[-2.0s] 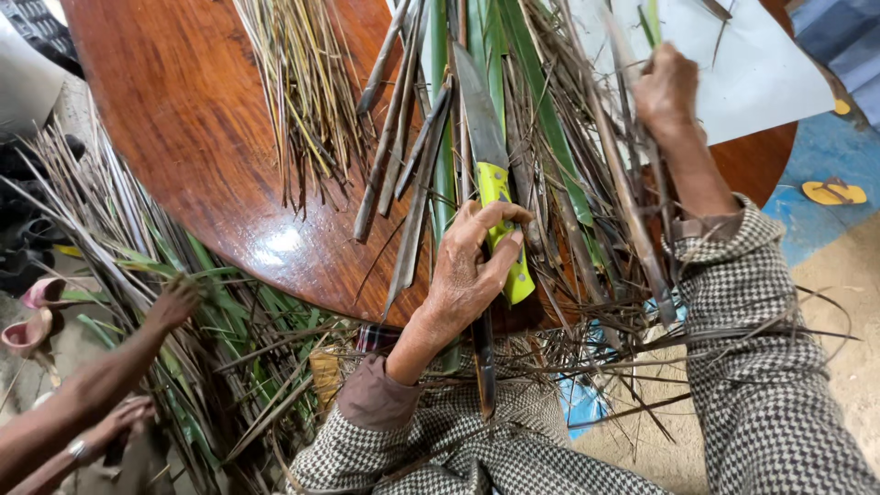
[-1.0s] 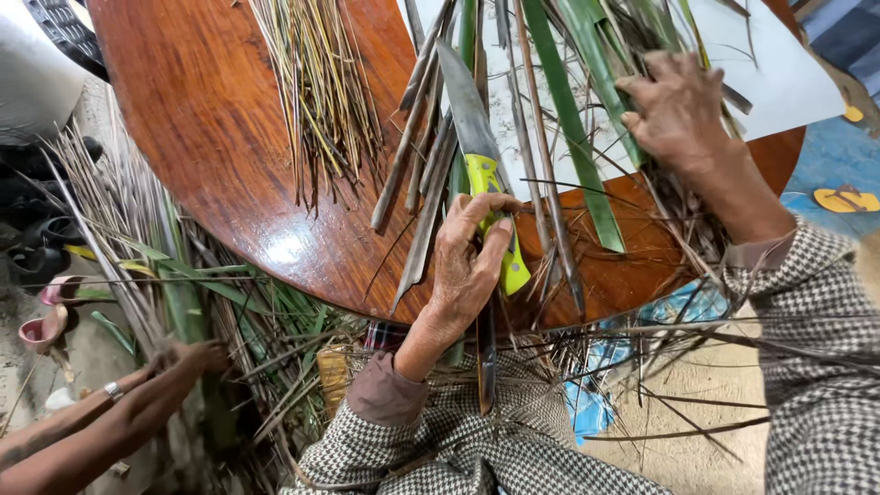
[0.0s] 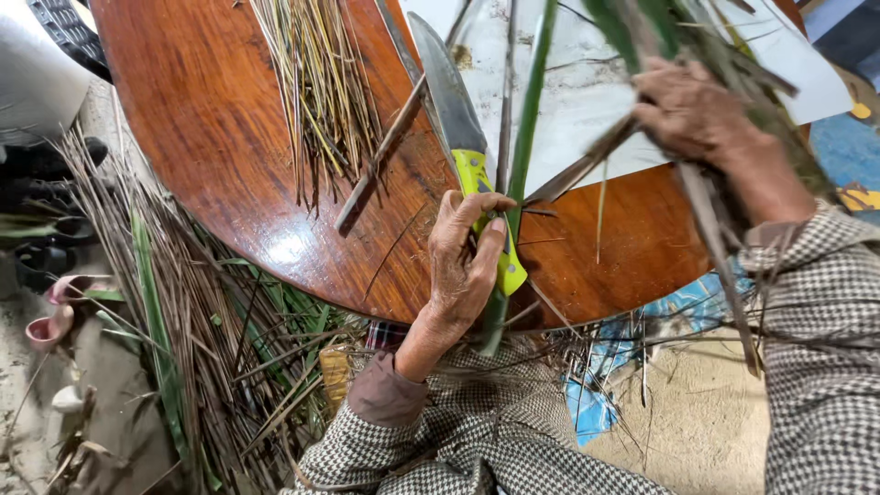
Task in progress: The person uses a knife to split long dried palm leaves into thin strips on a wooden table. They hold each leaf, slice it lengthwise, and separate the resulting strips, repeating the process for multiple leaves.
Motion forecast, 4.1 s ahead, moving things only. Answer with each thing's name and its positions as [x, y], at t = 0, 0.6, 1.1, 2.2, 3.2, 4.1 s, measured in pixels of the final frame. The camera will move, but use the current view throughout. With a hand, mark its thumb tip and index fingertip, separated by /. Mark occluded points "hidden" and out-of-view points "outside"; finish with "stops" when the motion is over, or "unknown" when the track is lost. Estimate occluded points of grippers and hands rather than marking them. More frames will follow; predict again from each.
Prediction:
knife with yellow-green handle: [467, 154] [465, 153] [469, 152] [547, 157] [535, 191] [528, 213]
bunch of green and brown leaf scraps: [715, 96] [747, 98] [756, 92] [759, 93] [759, 93] hidden
narrow rolled brown palm leaf: [399, 127] [399, 127] [399, 127] [399, 127] [432, 94] [425, 97]
left hand: [496, 222]/[512, 207] [496, 224]/[510, 208] [497, 221]/[512, 205] [559, 253]/[560, 206] [385, 229]/[387, 208] [447, 219]/[447, 203]
right hand: [637, 102]/[640, 121] [429, 115]/[407, 66] [626, 128]/[614, 97] [536, 136]/[524, 138] [520, 173]/[506, 171] [510, 217]/[492, 185]

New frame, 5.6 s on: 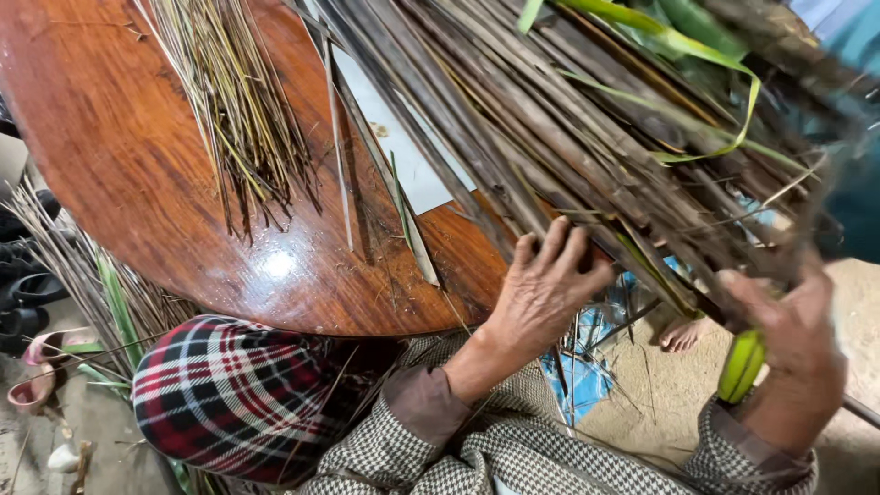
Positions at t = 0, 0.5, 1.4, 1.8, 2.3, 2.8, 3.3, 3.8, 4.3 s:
knife with yellow-green handle: [763, 313] [629, 274] [617, 288] [580, 246] [688, 266] [615, 199] [573, 164] [566, 166] [612, 261]
large bundle of dried palm leaves: [577, 124] [519, 115] [485, 126] [490, 123] [487, 120] [492, 113] [489, 91] [479, 108] [448, 135]
left hand: [576, 279]/[597, 267] [508, 233]/[509, 225] [455, 214]/[439, 193] [506, 236]/[482, 188] [539, 248]/[522, 186] [574, 294]/[564, 188] [540, 254]/[539, 169] [523, 247]/[529, 164] [442, 213]/[426, 218]
right hand: [724, 270]/[759, 222] [592, 262]/[637, 225] [568, 308]/[601, 273] [549, 240]/[555, 200] [624, 278]/[641, 208] [582, 210]/[591, 137] [549, 160]/[565, 112] [541, 159]/[556, 109] [595, 259]/[584, 226]

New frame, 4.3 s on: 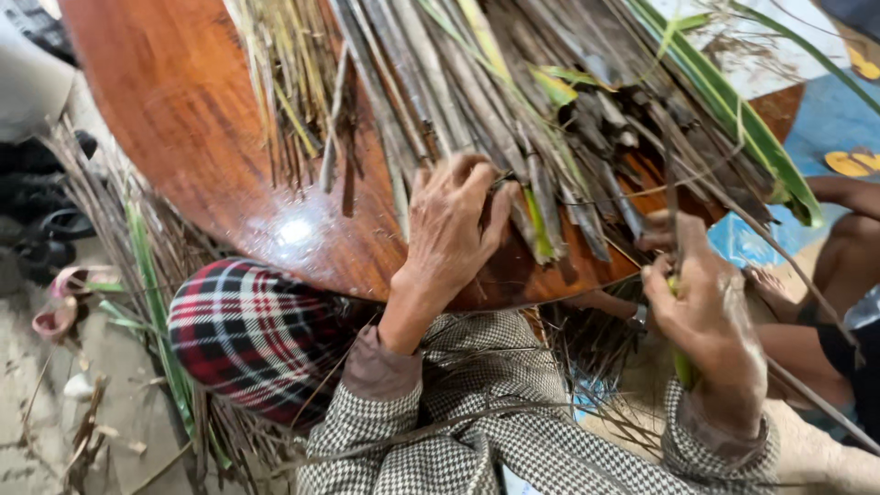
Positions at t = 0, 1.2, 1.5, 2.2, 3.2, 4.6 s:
knife with yellow-green handle: [677, 268] [535, 209] [481, 125] [456, 88] [489, 86] [537, 145]
large bundle of dried palm leaves: [536, 103] [563, 77] [573, 54] stops
long folded brown palm leaf: hidden hidden hidden hidden [454, 26] [411, 24]
left hand: [512, 186]/[492, 188] [445, 173]/[430, 138] [434, 159]/[422, 109] [432, 159]/[422, 97] [447, 140]/[444, 107] [407, 119]/[404, 106]
right hand: [657, 263]/[653, 226] [497, 164]/[478, 120] [441, 119]/[430, 66] [448, 51]/[435, 74] [467, 38]/[442, 47] [499, 105]/[490, 84]

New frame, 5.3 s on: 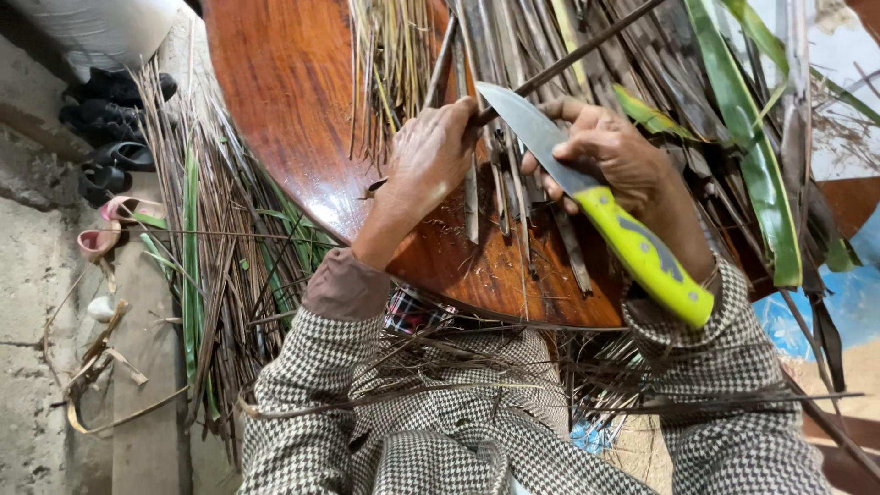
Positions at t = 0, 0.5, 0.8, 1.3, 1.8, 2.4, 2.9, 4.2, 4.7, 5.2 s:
knife with yellow-green handle: [590, 194] [594, 217] [602, 210] [601, 210] [595, 213] [592, 214] [583, 222] [577, 208] [578, 220] [577, 218]
long folded brown palm leaf: [564, 62] [543, 62] [550, 60] [553, 63] [554, 61] [553, 64] [552, 67] [559, 57] [541, 66] [541, 66]
left hand: [478, 124]/[473, 125] [473, 113]/[471, 116] [472, 138]/[487, 91] [484, 112]/[486, 113] [489, 114]/[483, 125] [485, 115]/[476, 117] stops
right hand: [556, 151]/[536, 116] [555, 172]/[515, 122] [568, 168]/[529, 114] [563, 165]/[531, 104] [558, 170]/[529, 111] [556, 172]/[525, 114] [553, 176]/[531, 116] [522, 143]/[494, 92] [522, 161]/[491, 110] [523, 159]/[493, 108]

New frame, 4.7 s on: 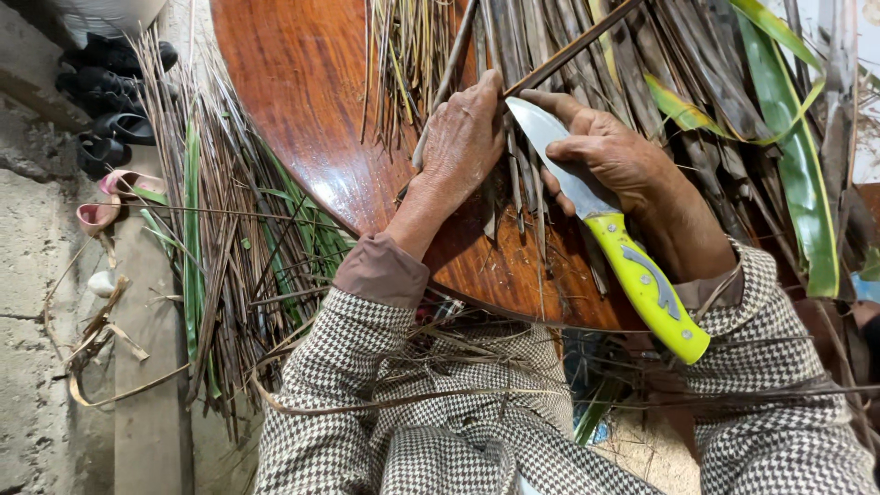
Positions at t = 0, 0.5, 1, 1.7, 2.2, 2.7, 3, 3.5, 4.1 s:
knife with yellow-green handle: [604, 220] [603, 218] [602, 219] [587, 223] [581, 222] [579, 203] [587, 196] [594, 198] [587, 201]
long folded brown palm leaf: [572, 49] [571, 50] [570, 52] [570, 53] [572, 52] [591, 58] [585, 67] [544, 100] [512, 129]
left hand: [508, 112]/[495, 101] [501, 115]/[493, 100] [507, 121]/[496, 96] [498, 116]/[496, 107] [506, 106]/[499, 102] [513, 123]/[517, 114] [503, 115]/[502, 116] [413, 191]/[411, 194] [450, 178]/[450, 173]
right hand: [547, 154]/[515, 97] [548, 152]/[518, 95] [548, 152]/[520, 97] [541, 153]/[516, 101] [540, 143]/[527, 113] [547, 116]/[530, 102] [556, 108]/[542, 101] [566, 107]/[552, 100] [561, 113]/[550, 108]

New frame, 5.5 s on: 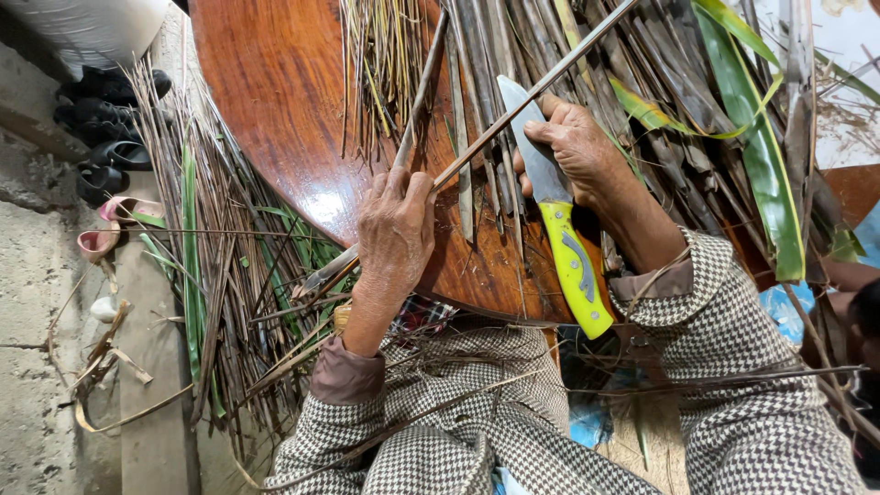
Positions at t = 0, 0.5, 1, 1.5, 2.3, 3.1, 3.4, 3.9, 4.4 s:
narrow rolled brown palm leaf: [424, 89] [424, 89] [424, 89] [424, 89] [440, 71] [431, 72] [421, 89] [299, 94] [599, 113]
long folded brown palm leaf: [484, 138] [484, 138] [483, 139] [480, 144] [481, 142] [474, 146] stops
left hand: [430, 196]/[425, 197] [429, 194]/[426, 196] [434, 191]/[428, 196] [447, 177]/[443, 170] [423, 140]/[426, 119] [390, 143]/[389, 132] [376, 158]/[372, 184] [247, 188]/[248, 202] [456, 202]/[455, 201]

